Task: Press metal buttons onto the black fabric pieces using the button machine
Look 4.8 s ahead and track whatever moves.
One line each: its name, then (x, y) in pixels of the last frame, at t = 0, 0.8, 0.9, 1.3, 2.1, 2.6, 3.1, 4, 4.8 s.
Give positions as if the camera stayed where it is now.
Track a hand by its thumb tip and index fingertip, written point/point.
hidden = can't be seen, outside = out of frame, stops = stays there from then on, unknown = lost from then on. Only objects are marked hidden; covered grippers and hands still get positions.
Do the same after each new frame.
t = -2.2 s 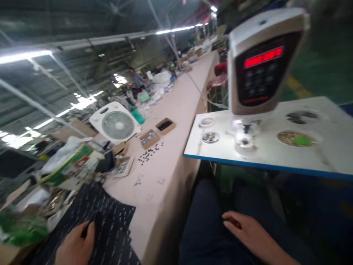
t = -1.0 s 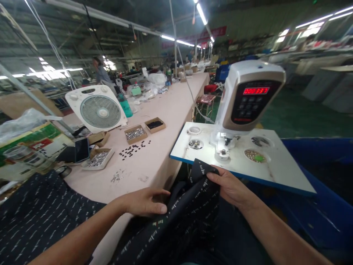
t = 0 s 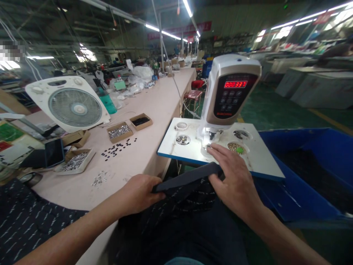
black patterned fabric piece: (185, 195) (168, 215) (169, 215) (170, 222) (168, 221) (168, 226) (176, 227) (178, 235) (176, 230)
left hand: (162, 196)/(160, 195) (162, 191)/(168, 192) (165, 189)/(170, 192) (171, 206)/(171, 201) (159, 187)/(162, 188) (165, 198)/(171, 197) (161, 203)/(164, 204) (173, 219)/(174, 221) (172, 209)/(178, 206)
right hand: (211, 167)/(205, 151) (178, 193)/(181, 197) (182, 191)/(180, 192) (179, 186)/(176, 189) (179, 195)/(180, 194) (180, 200)/(185, 204) (181, 196)/(182, 200) (180, 218)/(181, 212) (181, 211)/(168, 199)

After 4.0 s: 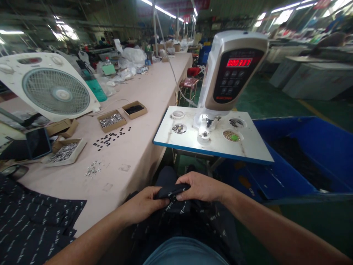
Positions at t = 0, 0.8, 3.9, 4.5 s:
black patterned fabric piece: (176, 217) (175, 213) (149, 189) (176, 209)
left hand: (171, 204)/(172, 206) (171, 194)/(176, 191) (172, 211)/(176, 208) (177, 224)/(184, 220)
right hand: (178, 202)/(179, 197) (179, 196)/(166, 186) (166, 182)/(170, 183) (186, 215)/(184, 211)

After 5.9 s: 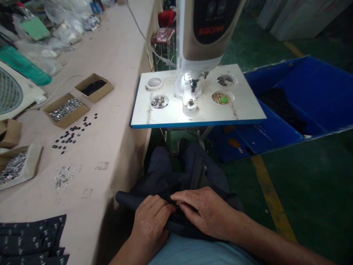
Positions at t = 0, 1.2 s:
black patterned fabric piece: (171, 197) (175, 205)
left hand: (169, 212)/(176, 212) (180, 218)/(173, 217)

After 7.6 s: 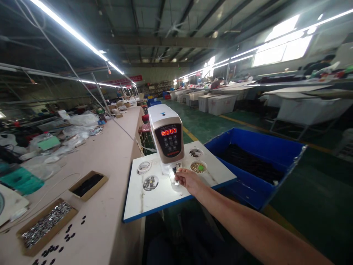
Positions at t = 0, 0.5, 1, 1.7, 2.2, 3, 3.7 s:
black patterned fabric piece: hidden hidden hidden (187, 222) (182, 208) stops
right hand: (175, 173)/(178, 171) (176, 170)/(177, 169) (179, 172)/(179, 173) (186, 198)/(186, 200) (178, 176)/(178, 179) (177, 173)/(176, 175) (178, 173)/(176, 175)

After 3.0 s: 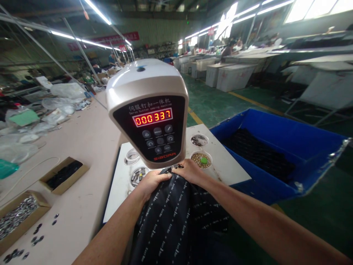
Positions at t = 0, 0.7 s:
left hand: (173, 175)/(173, 177) (166, 175)/(161, 178)

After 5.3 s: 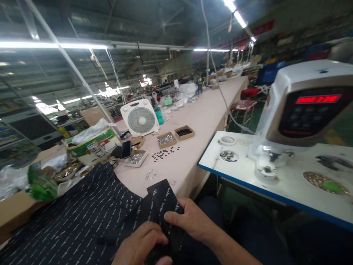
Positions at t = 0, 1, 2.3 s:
black patterned fabric piece: (130, 225) (219, 240) (221, 237)
left hand: (162, 253)/(164, 243) (215, 214)/(215, 197) (212, 204)/(213, 210)
right hand: (165, 214)/(161, 212) (224, 206)/(221, 208) (223, 200)/(216, 205)

